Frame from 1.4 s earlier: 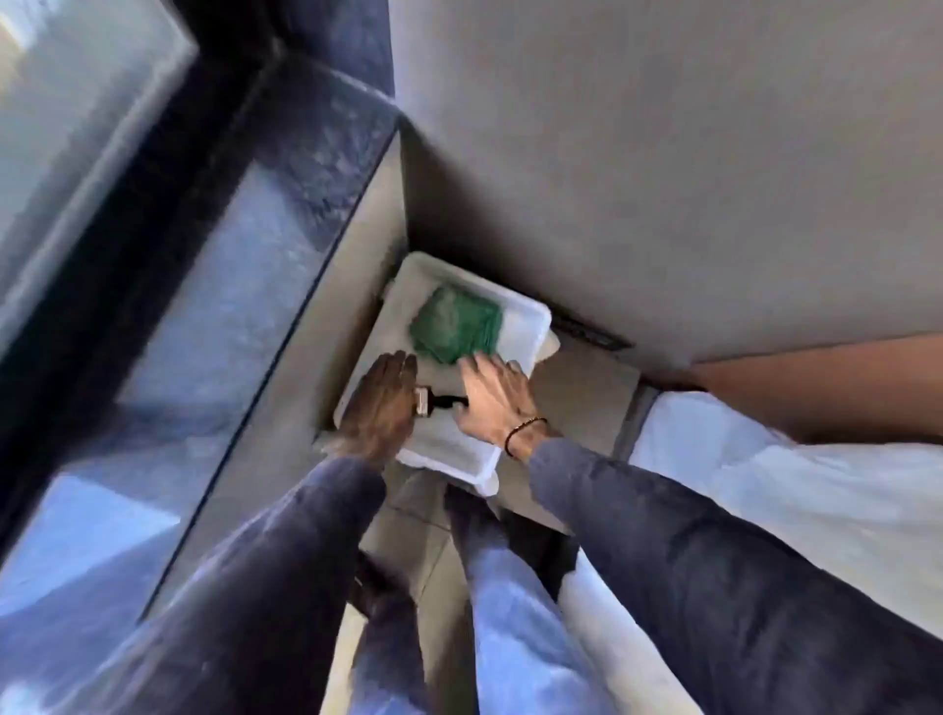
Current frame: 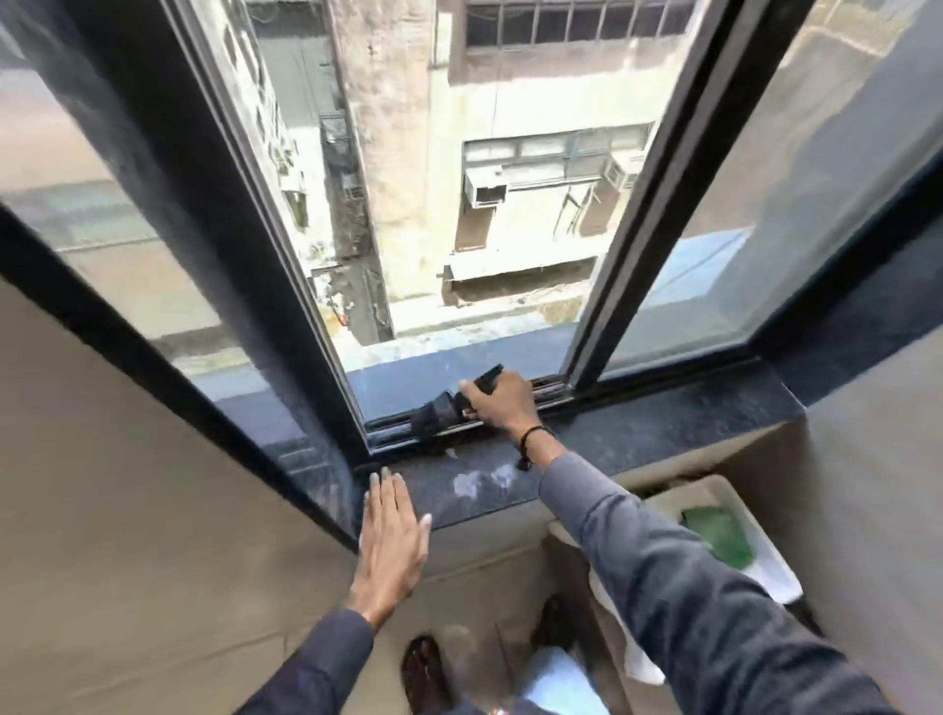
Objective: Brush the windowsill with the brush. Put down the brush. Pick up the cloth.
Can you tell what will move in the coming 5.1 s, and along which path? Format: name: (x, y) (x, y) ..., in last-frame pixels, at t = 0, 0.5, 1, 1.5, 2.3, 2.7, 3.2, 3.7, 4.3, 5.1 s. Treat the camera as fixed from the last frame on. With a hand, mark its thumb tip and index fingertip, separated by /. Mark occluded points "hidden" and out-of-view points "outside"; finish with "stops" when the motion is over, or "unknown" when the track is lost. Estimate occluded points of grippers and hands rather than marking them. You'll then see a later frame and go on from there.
black paint brush: (458, 405) (422, 408) (445, 405) (476, 385) (400, 416) (493, 385) (615, 415) (659, 408) stops
green cloth: (718, 535) (718, 535) (718, 535) (718, 535) (718, 535) (718, 535) (718, 535) (718, 535) (718, 540) (516, 423)
left hand: (425, 514)/(394, 479) (430, 521)/(397, 484) (432, 524)/(396, 479) (433, 524)/(397, 478) (434, 524)/(398, 476) (432, 512)/(398, 473) (588, 421)/(575, 421) (673, 415)/(671, 401) (698, 528)/(698, 511) (487, 454)/(480, 434)
right hand: (464, 383)/(481, 413) (422, 390)/(439, 415) (439, 392)/(453, 419) (465, 386)/(472, 411) (395, 398)/(406, 418) (489, 373)/(499, 394) (642, 402)/(664, 401) (738, 421)/(739, 424) (718, 537)/(725, 554) (511, 413)/(517, 409)

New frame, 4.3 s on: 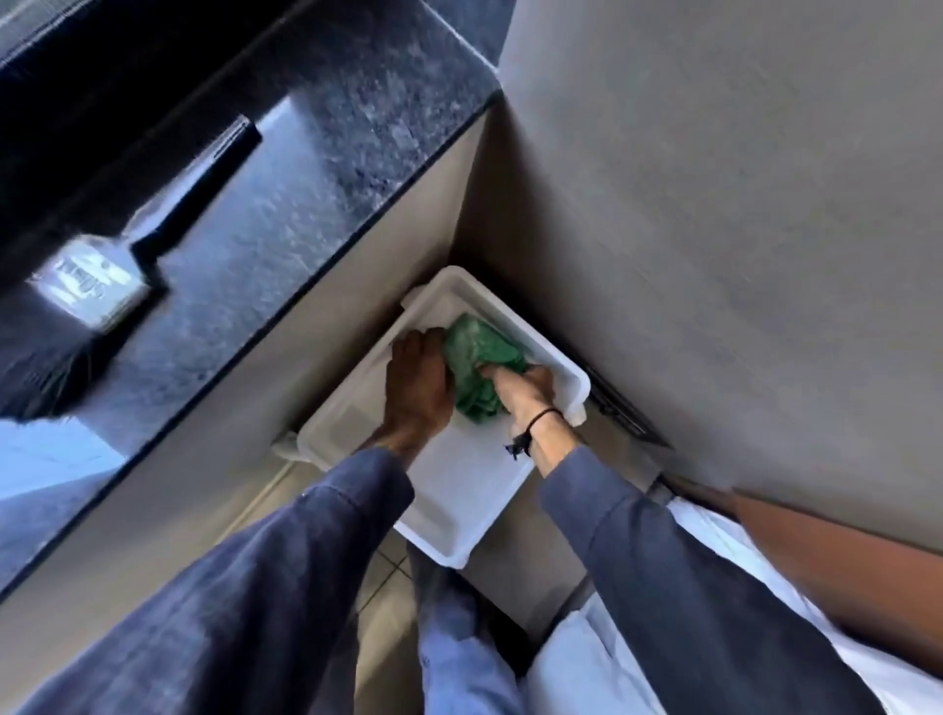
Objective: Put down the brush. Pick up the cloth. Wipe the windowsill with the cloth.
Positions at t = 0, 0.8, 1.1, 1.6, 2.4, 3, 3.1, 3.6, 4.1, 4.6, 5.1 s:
green cloth: (480, 364) outside outside outside outside outside outside outside outside outside (448, 501)
left hand: (441, 374)/(439, 341) outside outside outside outside outside outside outside outside outside (414, 493)/(400, 448)

